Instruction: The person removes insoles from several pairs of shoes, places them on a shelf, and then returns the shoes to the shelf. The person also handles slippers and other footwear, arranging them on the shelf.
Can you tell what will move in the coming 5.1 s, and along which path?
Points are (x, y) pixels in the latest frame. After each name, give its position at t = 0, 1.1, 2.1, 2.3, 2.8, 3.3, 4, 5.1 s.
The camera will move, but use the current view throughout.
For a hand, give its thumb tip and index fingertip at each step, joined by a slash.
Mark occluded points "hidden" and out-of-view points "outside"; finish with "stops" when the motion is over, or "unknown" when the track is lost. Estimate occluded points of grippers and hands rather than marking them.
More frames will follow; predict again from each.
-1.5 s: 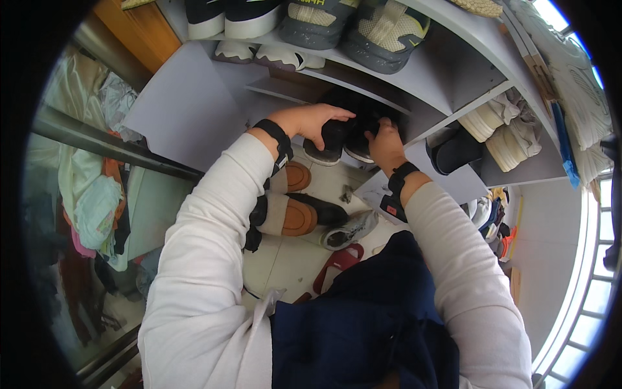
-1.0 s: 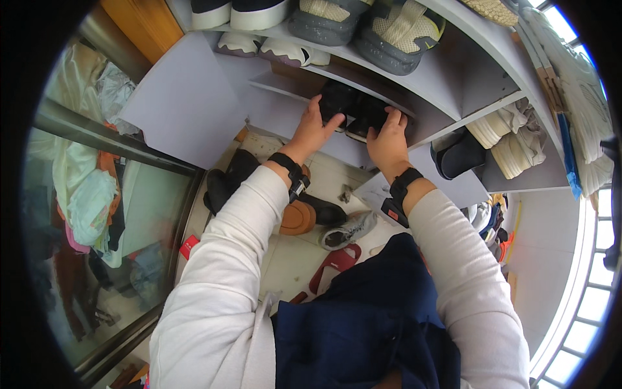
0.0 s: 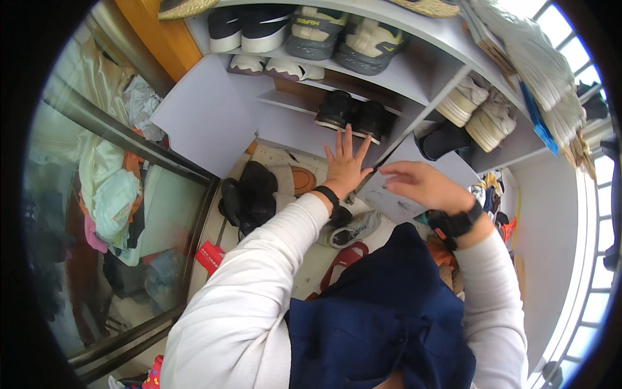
red insole: hidden (507, 231) (507, 231) (507, 228) (525, 209) (516, 216) stops
bunch of socks: (489, 194) (489, 194) (489, 194) (489, 194) (489, 194) (485, 193) (506, 184) (511, 192)
left hand: (367, 171)/(366, 135) (404, 208)/(402, 199) (503, 208)/(497, 194) (509, 200)/(503, 191) (513, 182)/(505, 173) (517, 174)/(508, 164) (483, 202)/(477, 184) (474, 193)/(443, 195)
right hand: (393, 189)/(382, 173) (535, 288)/(534, 278) (502, 254)/(504, 250) (492, 231)/(503, 228) (519, 227)/(519, 225) (453, 207)/(481, 183) (499, 200)/(511, 179) (499, 210)/(515, 193)

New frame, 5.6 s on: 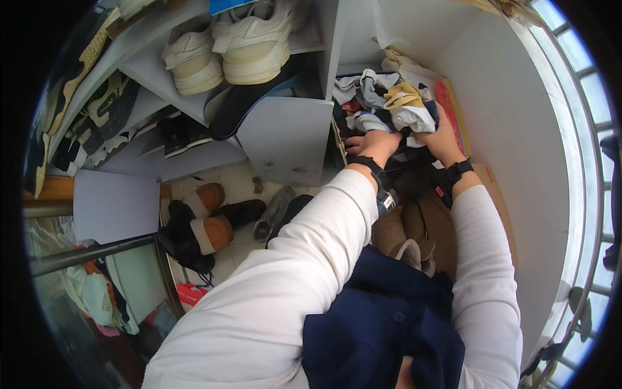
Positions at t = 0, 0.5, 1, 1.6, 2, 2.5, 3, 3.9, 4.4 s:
bunch of socks: (410, 107) (410, 107) (404, 105) (397, 98) (402, 98) (405, 98) (402, 101) (398, 124) (398, 124)
beige insole: hidden hidden hidden hidden hidden hidden (373, 112) (393, 102) (437, 123)
left hand: (399, 134)/(365, 139) (399, 134)/(357, 132) (413, 130)/(377, 119) (374, 93)/(393, 94) (361, 129)/(361, 137) (355, 127)/(359, 129) (355, 82)/(355, 81) (389, 93)/(377, 85) (381, 126)/(356, 107)
right hand: (415, 133)/(427, 102) (414, 132)/(426, 101) (416, 131)/(427, 103) (393, 123)/(425, 89) (396, 117)/(415, 90) (394, 120)/(416, 90) (382, 134)/(395, 96) (399, 128)/(402, 121) (440, 137)/(451, 134)

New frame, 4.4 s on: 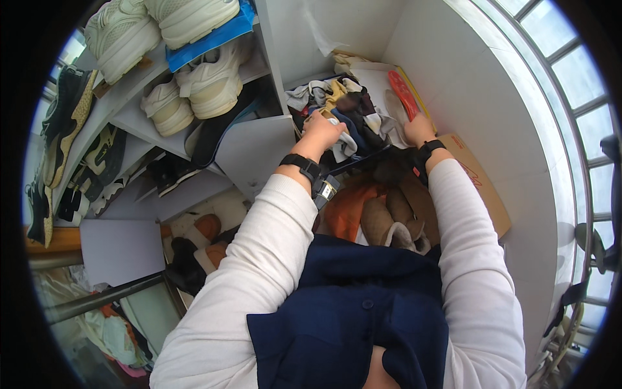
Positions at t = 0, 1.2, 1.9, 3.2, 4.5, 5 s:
bunch of socks: (342, 110) (336, 123) (336, 127) (341, 121) (321, 130) (321, 130)
beige insole: hidden hidden hidden (395, 45) (392, 68) (403, 105)
left hand: (345, 125)/(319, 115) (344, 166)/(332, 131) (325, 156)/(327, 122) (328, 143)/(334, 97) (265, 233)/(268, 230) (271, 228)/(270, 226)
right hand: (404, 121)/(415, 116) (328, 110)/(338, 109) (342, 141)/(330, 130) (398, 61)/(390, 58) (385, 93)/(405, 80) (407, 138)/(425, 102)

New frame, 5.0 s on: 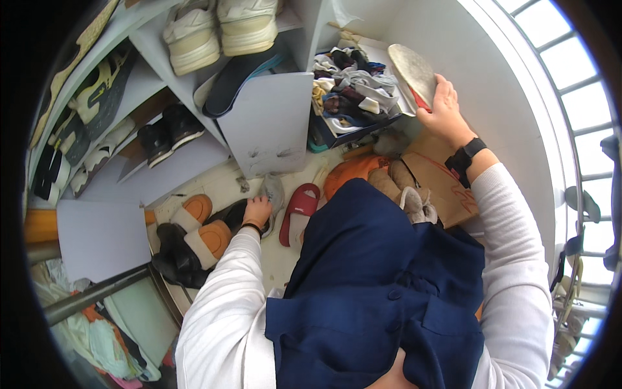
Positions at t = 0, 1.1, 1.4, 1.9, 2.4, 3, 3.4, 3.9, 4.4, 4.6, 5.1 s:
beige insole: (415, 75) (468, 111) (445, 126) (427, 106) (428, 101) (430, 94) (428, 98) (405, 96) (384, 94) (377, 94) hidden
grey running shoe with yellow sole: (271, 199) (372, 123) (378, 86) (388, 76) (432, 71) (391, 51) (398, 66) (415, 74) (405, 69) (370, 53) (374, 73)
left hand: (265, 208)/(264, 206) (360, 92)/(342, 96) (396, 89)/(381, 92) (414, 89)/(401, 93) (433, 81)/(403, 55) (377, 45)/(401, 55) (386, 56)/(405, 70) (396, 66)/(412, 79) (380, 60)/(400, 73) (360, 51)/(386, 57) (363, 66)/(350, 59)
right hand: (419, 104)/(435, 73) (476, 150)/(491, 102) (453, 148)/(467, 118) (430, 125)/(444, 104) (438, 101)/(444, 88) (442, 111)/(441, 112) (438, 109)/(436, 116) (422, 113)/(421, 115) (418, 109)/(421, 110) (458, 87)/(454, 90) (399, 109)/(393, 106)

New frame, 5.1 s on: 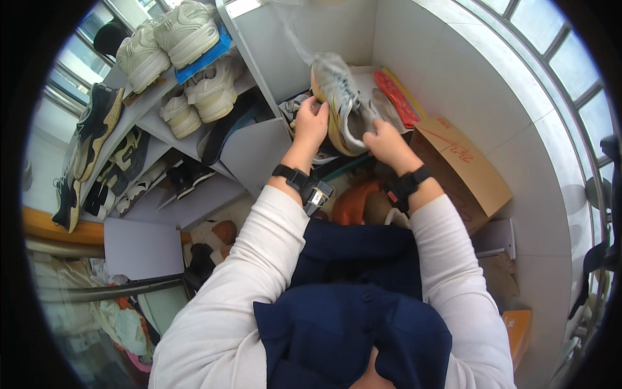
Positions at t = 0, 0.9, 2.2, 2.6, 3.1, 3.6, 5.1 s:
beige insole: (385, 109) hidden (347, 71) (371, 75) (508, 136) (485, 160) (462, 179)
left hand: (327, 100)/(321, 95) (220, 228)/(221, 222) (181, 256)/(181, 251) (188, 237)/(190, 232) (376, 184)/(383, 178) (421, 214)/(423, 204) (383, 211)/(380, 201)
right hand: (367, 133)/(365, 131) (401, 112)/(410, 112) (362, 98)/(375, 99) (380, 104)/(403, 96) (491, 151)/(509, 145) (467, 191)/(491, 174) (468, 209)/(486, 187)

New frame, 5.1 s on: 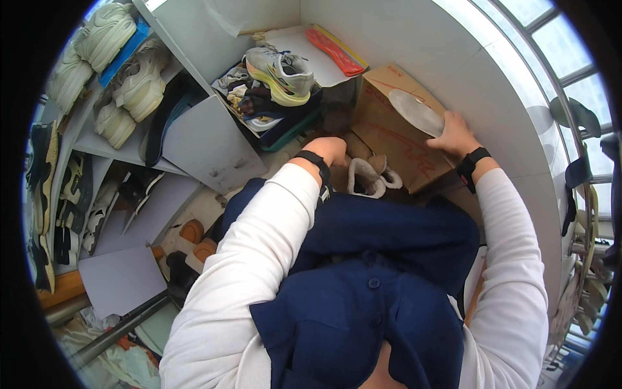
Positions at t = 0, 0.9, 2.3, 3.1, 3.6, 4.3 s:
beige insole: (418, 114) (445, 68) (312, 57) (344, 48) (331, 51) (342, 75)
grey running shoe with yellow sole: hidden hidden (285, 90) (322, 73) (311, 82) (274, 92)
left hand: (342, 164)/(336, 156) (336, 129)/(328, 125) (233, 47)/(213, 50) (304, 83)/(304, 79) (317, 95)/(301, 86) (269, 66)/(271, 80)
right hand: (430, 144)/(445, 119) (445, 100)/(462, 86) (322, 107)/(314, 92) (343, 88)/(357, 78) (332, 88)/(348, 79) (359, 103)/(365, 62)

